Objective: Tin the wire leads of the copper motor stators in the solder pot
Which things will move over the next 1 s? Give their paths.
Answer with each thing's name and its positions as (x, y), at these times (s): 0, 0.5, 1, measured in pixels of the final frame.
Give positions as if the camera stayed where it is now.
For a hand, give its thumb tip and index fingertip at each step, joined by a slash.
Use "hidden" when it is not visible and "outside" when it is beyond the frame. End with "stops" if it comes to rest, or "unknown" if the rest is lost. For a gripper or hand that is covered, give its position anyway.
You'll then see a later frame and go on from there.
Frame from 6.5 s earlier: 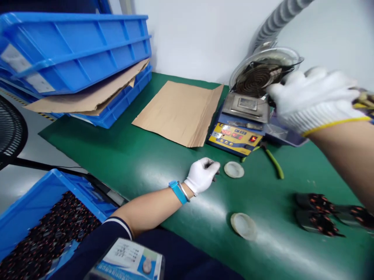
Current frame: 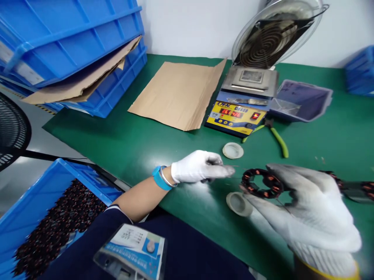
copper-wound motor stator: (262, 183) (254, 180) (256, 176)
left hand: (245, 185)/(217, 180) (223, 150)/(219, 154) (234, 161)/(221, 169)
right hand: (245, 188)/(261, 168) (238, 183)/(252, 170) (238, 178)/(252, 174)

